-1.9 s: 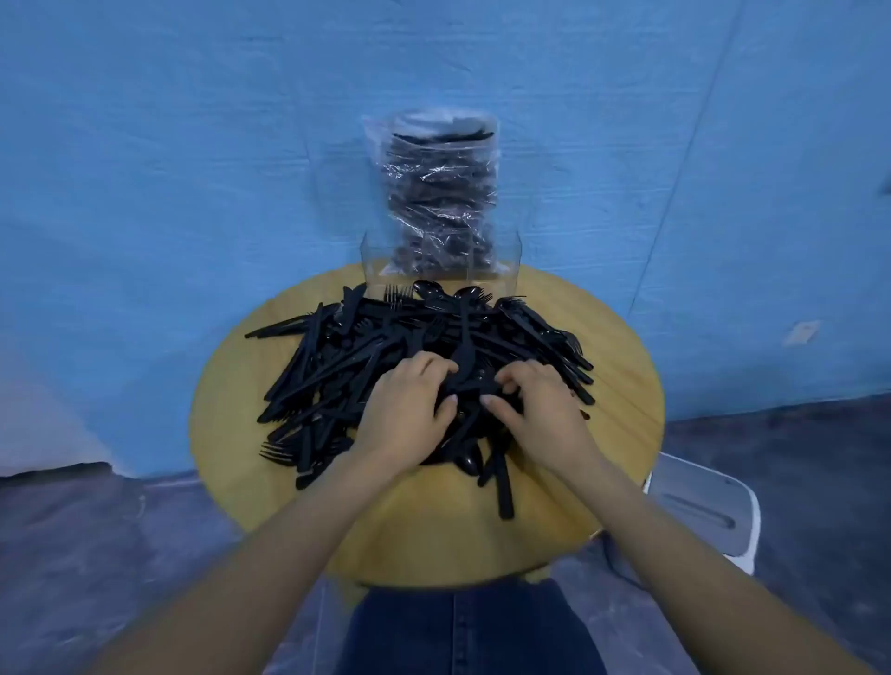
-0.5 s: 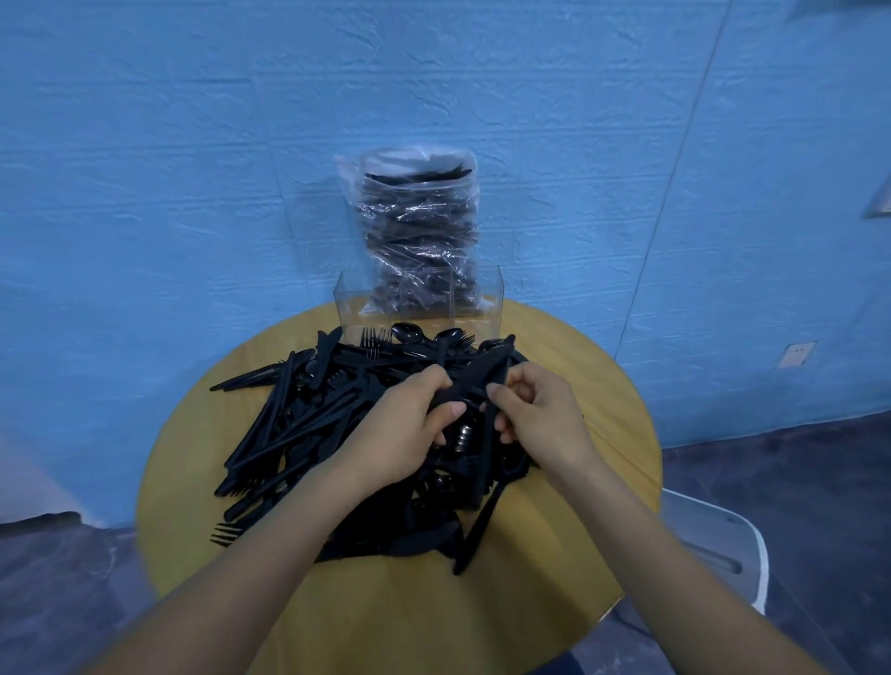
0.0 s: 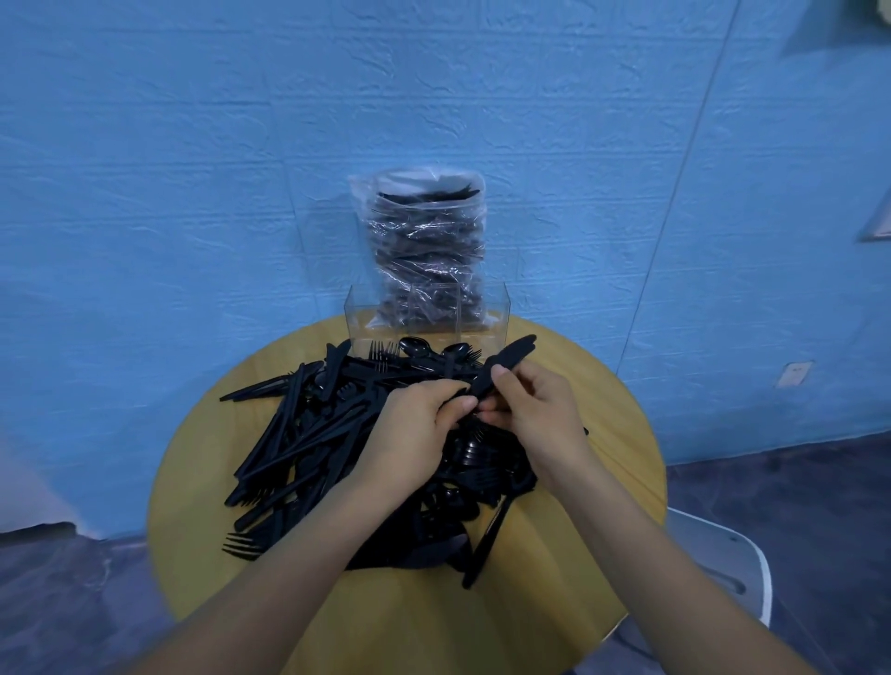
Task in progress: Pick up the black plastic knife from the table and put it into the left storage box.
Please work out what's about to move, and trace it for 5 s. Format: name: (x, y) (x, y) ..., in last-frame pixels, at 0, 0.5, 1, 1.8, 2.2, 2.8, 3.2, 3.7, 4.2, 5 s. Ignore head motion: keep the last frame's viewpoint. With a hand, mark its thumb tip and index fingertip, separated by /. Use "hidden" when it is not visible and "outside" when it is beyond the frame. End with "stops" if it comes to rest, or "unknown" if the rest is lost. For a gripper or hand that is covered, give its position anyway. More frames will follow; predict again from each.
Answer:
bunch of black plastic knives: (480, 383) (455, 399) (454, 404) (432, 412) (372, 396) (402, 346) (424, 362) (399, 390) (402, 414) (333, 434)
black plastic knife: hidden hidden hidden hidden hidden hidden (487, 355) (439, 399) hidden hidden
left hand: (472, 392)/(476, 409) (450, 361)/(476, 390) (459, 362)/(490, 378) (421, 426)/(445, 441) (366, 411)/(389, 418) (393, 359)/(413, 358) (413, 376)/(412, 397) (392, 400)/(407, 425) (395, 413)/(429, 437) (321, 444)/(349, 465)
right hand: (493, 366)/(478, 384) (462, 374)/(452, 378) (450, 404)/(444, 410) (472, 369)/(465, 352) (435, 396)/(451, 386) (435, 417)/(442, 406) (479, 357)/(451, 363) (470, 360)/(475, 351) (428, 366)/(437, 349) (414, 469)/(386, 451)

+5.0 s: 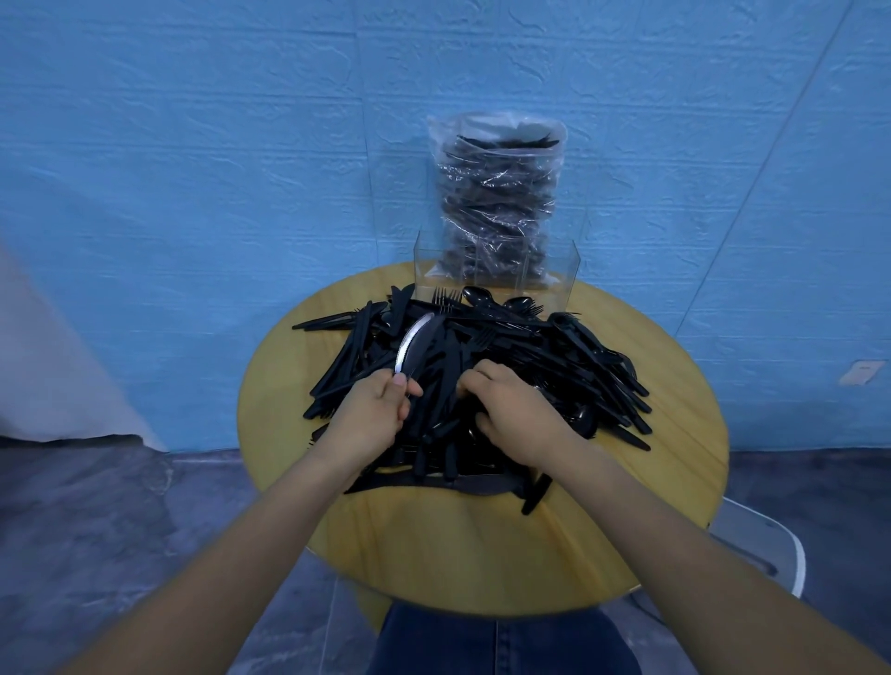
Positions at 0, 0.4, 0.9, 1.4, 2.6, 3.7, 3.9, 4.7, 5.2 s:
bunch of black plastic knives: (409, 362) (437, 339) (479, 331) (499, 324) (525, 335) (582, 360) (569, 347) (536, 329) (537, 324)
left hand: (399, 369)/(422, 392) (426, 352)/(444, 379) (475, 339)/(491, 358) (496, 332)/(496, 368) (522, 348)/(539, 371) (589, 380)/(577, 399) (566, 360)/(566, 384) (534, 338)/(549, 358) (533, 333)/(549, 354)
right hand: (480, 404)/(454, 385) (491, 373)/(470, 366) (501, 359)/(492, 347) (537, 301)/(532, 322) (538, 313)/(551, 305) (602, 304)/(598, 317) (620, 305)/(603, 324) (614, 375)/(617, 384) (644, 350)/(634, 373)

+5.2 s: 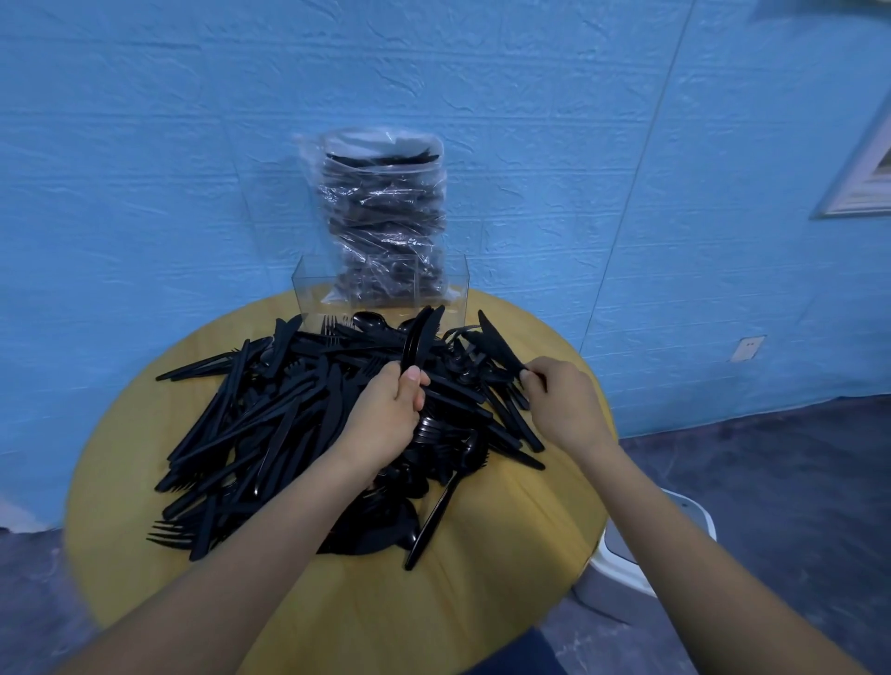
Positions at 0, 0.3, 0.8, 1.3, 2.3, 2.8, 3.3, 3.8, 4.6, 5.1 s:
bunch of black plastic knives: (415, 352) (392, 346) (365, 339) (378, 335) (389, 342) (386, 345) (400, 349) (444, 367) (425, 346) (439, 339)
pair of black plastic knives: (512, 362) (493, 346) (427, 351) (406, 360) hidden hidden hidden hidden hidden hidden
left hand: (412, 363)/(430, 383) (392, 358)/(413, 379) (366, 352)/(390, 369) (377, 350)/(397, 374) (391, 355)/(412, 366) (390, 355)/(400, 374) (400, 363)/(410, 384) (445, 383)/(450, 403) (426, 358)/(437, 372) (439, 350)/(450, 364)
right hand: (529, 366)/(522, 391) (503, 354)/(491, 376) (433, 370)/(422, 374) (399, 382)/(384, 385) (409, 376)/(396, 364) (401, 379)/(393, 374) (431, 345)/(427, 342) (445, 322)/(449, 327) (518, 364)/(530, 356) (526, 345)/(526, 338)

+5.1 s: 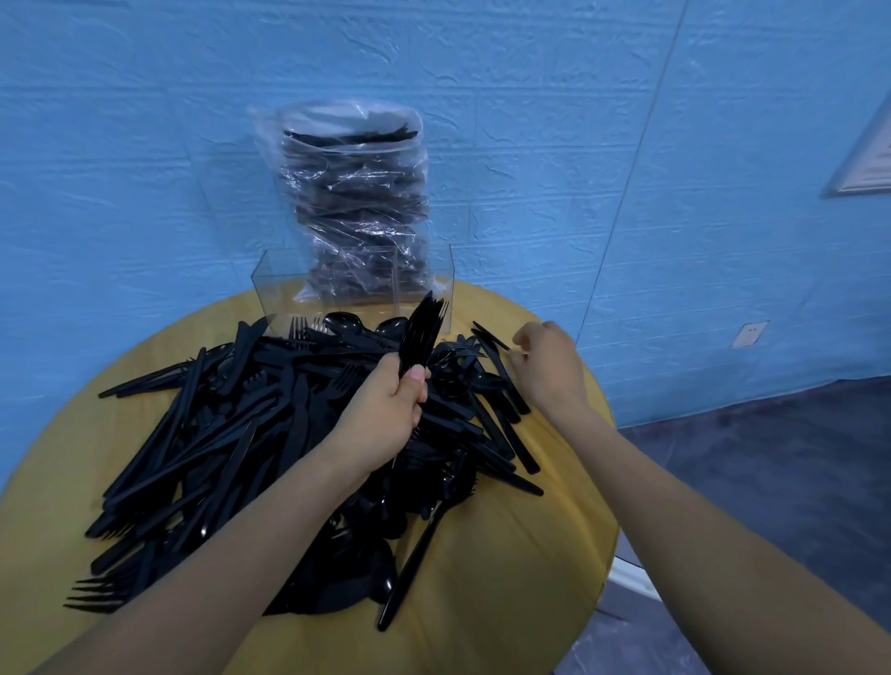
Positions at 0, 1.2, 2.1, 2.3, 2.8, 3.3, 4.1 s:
bunch of black plastic knives: (416, 348) (403, 357) (343, 351) (311, 356) (298, 327) (335, 358) (331, 256)
black plastic knife: (501, 370) (523, 379) hidden hidden hidden hidden hidden
left hand: (417, 361)/(430, 376) (406, 372)/(419, 390) (348, 358)/(367, 373) (324, 360)/(338, 385) (304, 337)/(322, 353) (358, 335)/(375, 358) (324, 274)/(325, 284)
right hand: (518, 347)/(518, 338) (524, 378)/(549, 385) (358, 379)/(359, 406) (328, 387)/(337, 404) (306, 253)/(303, 290) (329, 272)/(337, 299) (347, 219)/(352, 226)

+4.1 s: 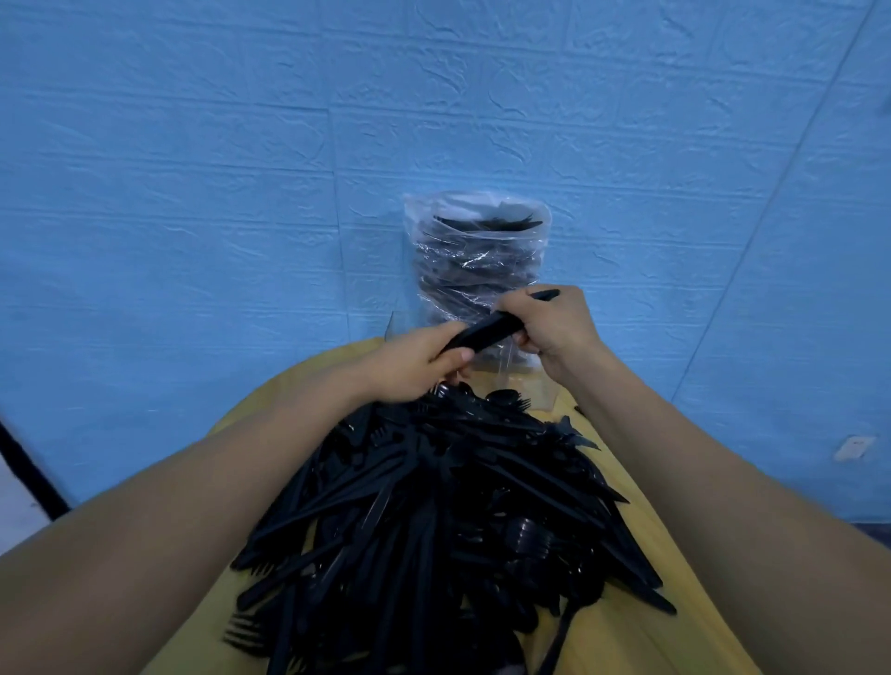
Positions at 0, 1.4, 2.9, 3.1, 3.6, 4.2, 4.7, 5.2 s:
bunch of black plastic knives: (480, 335) (428, 335) (425, 344) stops
bunch of black plastic knives: hidden hidden hidden hidden (425, 448) (463, 411) (463, 413) (472, 380)
pair of black plastic knives: hidden hidden hidden hidden (471, 499) (517, 451) (525, 384) (547, 380)
left hand: (470, 350)/(470, 359) (405, 357)/(405, 344) (408, 521)/(390, 476) (409, 515)/(399, 476) (424, 466)/(409, 430) (466, 422)/(468, 420) (485, 417)/(494, 418) (481, 380)/(498, 391)
right hand: (497, 303)/(508, 312) (492, 322)/(490, 327) (443, 544)/(465, 513) (433, 552)/(461, 511) (477, 522)/(485, 494) (524, 467)/(517, 475) (501, 383)/(493, 400) (512, 386)/(522, 408)

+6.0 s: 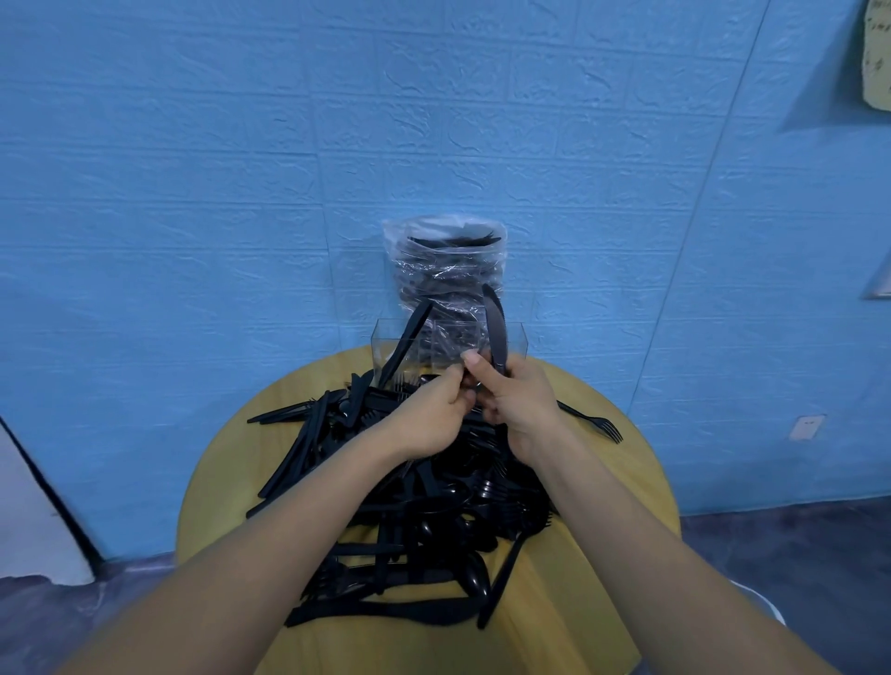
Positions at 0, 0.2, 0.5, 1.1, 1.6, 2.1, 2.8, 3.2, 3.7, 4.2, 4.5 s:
bunch of black plastic knives: (457, 388) (464, 384) (433, 372) (427, 385) (397, 399) (366, 412) (324, 456) (334, 444) (366, 399) (417, 399) (426, 409)
pair of black plastic knives: (498, 355) (507, 356) (486, 380) hidden hidden hidden hidden hidden hidden hidden hidden
left hand: (474, 388)/(481, 359) (467, 395)/(481, 380) (429, 383)/(451, 390) (435, 393)/(453, 393) (398, 402)/(421, 400) (373, 414)/(397, 413) (317, 453)/(340, 460) (328, 443)/(350, 453) (361, 406)/(381, 421) (416, 410)/(425, 431) (428, 421)/(435, 445)
right hand: (463, 354)/(468, 367) (471, 353)/(486, 371) (487, 366)/(464, 383) (440, 413)/(430, 384) (407, 425)/(393, 386) (385, 441)/(375, 415) (384, 452)/(425, 464) (394, 442)/(416, 453) (445, 374)/(449, 369) (415, 390)/(440, 387) (431, 390)/(459, 347)

